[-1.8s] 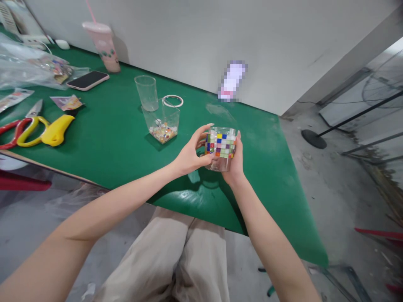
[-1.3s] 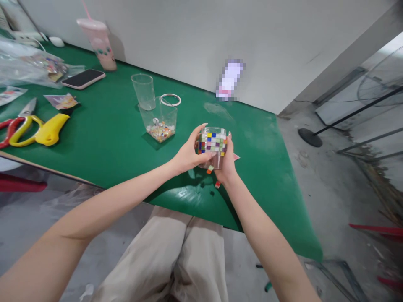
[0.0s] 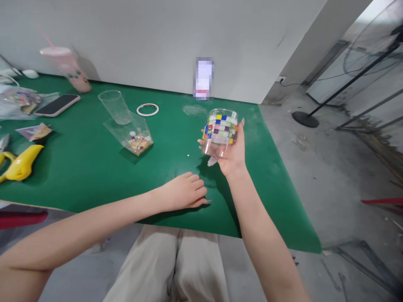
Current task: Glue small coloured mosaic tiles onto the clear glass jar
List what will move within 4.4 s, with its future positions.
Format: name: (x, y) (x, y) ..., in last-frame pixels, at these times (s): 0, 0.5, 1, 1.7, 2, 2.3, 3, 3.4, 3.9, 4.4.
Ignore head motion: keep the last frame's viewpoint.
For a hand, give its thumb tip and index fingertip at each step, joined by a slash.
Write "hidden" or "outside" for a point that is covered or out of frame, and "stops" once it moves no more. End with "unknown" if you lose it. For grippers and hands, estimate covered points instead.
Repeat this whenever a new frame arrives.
clear glass jar with mosaic tiles: (220, 133) (218, 136) (193, 151) (197, 152) (202, 147) (205, 144) (193, 152) stops
red mosaic tile piece: (197, 187) (195, 166) (191, 166) hidden hidden hidden hidden hidden hidden hidden
left hand: (209, 201)/(196, 195) (203, 173)/(190, 169) (196, 170)/(181, 166) (181, 148)/(171, 161) (183, 147)/(170, 160) (187, 149)/(173, 159) (192, 161)/(181, 165) (193, 162)/(181, 164) (193, 166)/(183, 169) (193, 162)/(178, 164)
right hand: (243, 119)/(212, 124) (240, 116)/(211, 127) (201, 136)/(195, 141) (208, 128)/(189, 145) (215, 125)/(194, 141) (219, 124)/(197, 137) (203, 132)/(189, 139) (202, 134)/(191, 136) (201, 134)/(191, 136) (200, 135)/(189, 142)

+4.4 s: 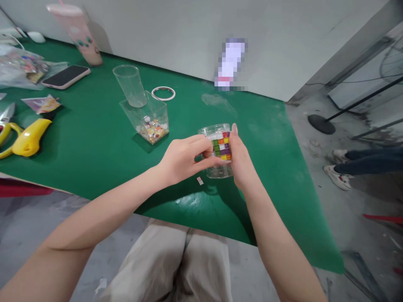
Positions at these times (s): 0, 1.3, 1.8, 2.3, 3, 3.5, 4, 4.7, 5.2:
clear glass jar with mosaic tiles: (219, 149) (219, 149) (219, 148) (217, 148) (214, 148) (226, 140) (247, 137) (262, 129) (257, 130)
left hand: (223, 161)/(205, 161) (225, 164)/(216, 109) (225, 166)/(212, 103) (226, 165)/(215, 108) (225, 164)/(209, 106) (185, 103)/(197, 108) (193, 120)/(196, 134) (225, 161)/(217, 150) (222, 158)/(218, 154)
right hand: (234, 129)/(215, 135) (242, 130)/(221, 125) (239, 134)/(222, 127) (237, 134)/(221, 127) (231, 135)/(220, 125) (247, 129)/(216, 130) (277, 127)/(233, 125) (301, 118)/(251, 120) (298, 117)/(247, 120)

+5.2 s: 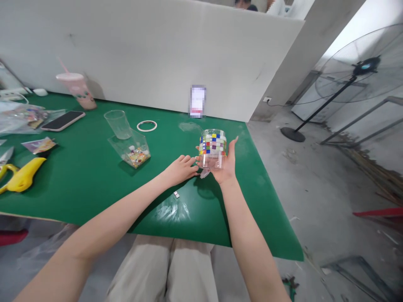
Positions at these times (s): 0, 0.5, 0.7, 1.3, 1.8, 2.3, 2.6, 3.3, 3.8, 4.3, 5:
clear glass jar with mosaic tiles: (213, 149) (211, 150) (210, 150) (197, 154) (197, 155) (196, 155) (196, 156) (194, 156) stops
left hand: (197, 174)/(195, 170) (191, 159)/(187, 165) (185, 148)/(182, 160) (187, 157)/(186, 161) (184, 154)/(184, 161) (181, 149)/(179, 158) (184, 150)/(175, 141) (192, 156)/(182, 139) (191, 155)/(186, 138) (196, 166)/(185, 135) (195, 168)/(187, 135)
right hand: (236, 138)/(204, 143) (234, 139)/(204, 145) (228, 138)/(203, 146) (205, 148)/(202, 146) (205, 148)/(201, 148) (207, 146)/(195, 145) (208, 146)/(195, 146) (208, 146)/(195, 144) (205, 145)/(192, 147) (209, 144)/(192, 145) (207, 150)/(196, 142)

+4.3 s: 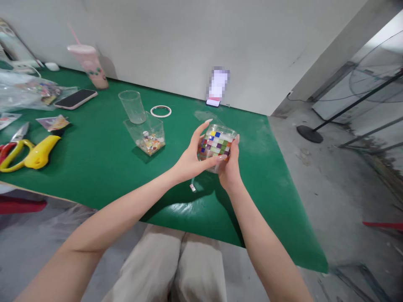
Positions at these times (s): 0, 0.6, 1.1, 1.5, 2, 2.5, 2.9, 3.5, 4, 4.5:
clear glass jar with mosaic tiles: (217, 148) (217, 149) (216, 150) (218, 149) (226, 142) (228, 143) (223, 145) (220, 150) stops
left hand: (224, 160)/(211, 122) (223, 162)/(215, 122) (222, 162)/(213, 122) (212, 143)/(213, 121) (198, 139)/(189, 149) (199, 196)/(185, 186) (199, 194)/(187, 185) (198, 200)/(192, 183) (202, 199)/(187, 188) (199, 192)/(186, 189)

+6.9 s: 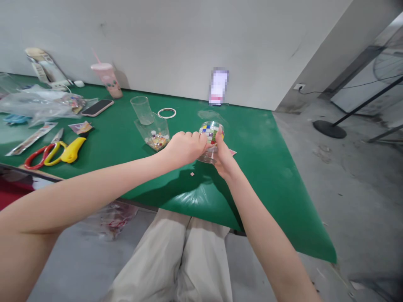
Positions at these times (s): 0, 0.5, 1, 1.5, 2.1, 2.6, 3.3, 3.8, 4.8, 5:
left hand: (210, 144)/(197, 144) (211, 144)/(198, 139) (209, 134)/(197, 115) unknown

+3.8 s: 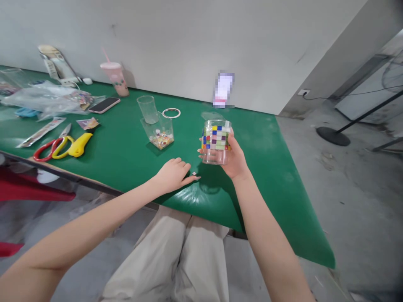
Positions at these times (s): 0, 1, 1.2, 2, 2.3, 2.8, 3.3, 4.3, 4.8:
clear glass jar with mosaic tiles: (216, 142) (216, 142) (216, 143) (212, 142) (211, 141) stops
orange mosaic tile: (194, 174) hidden hidden hidden hidden hidden hidden (198, 160) (195, 158)
left hand: (199, 179)/(185, 176) (200, 177)/(190, 174) (199, 176)/(191, 173) (196, 167)/(186, 172) (196, 151)/(182, 158) (192, 145)/(184, 154) (175, 149)/(170, 162) (200, 151)/(202, 166) (196, 146)/(195, 165)
right hand: (228, 132)/(208, 134) (225, 133)/(210, 136) (225, 133)/(210, 136) (220, 133)/(211, 137) (217, 134)/(210, 138) (206, 140)/(218, 135) (197, 158)/(212, 136) (200, 164)/(194, 153) (194, 171)/(194, 154)

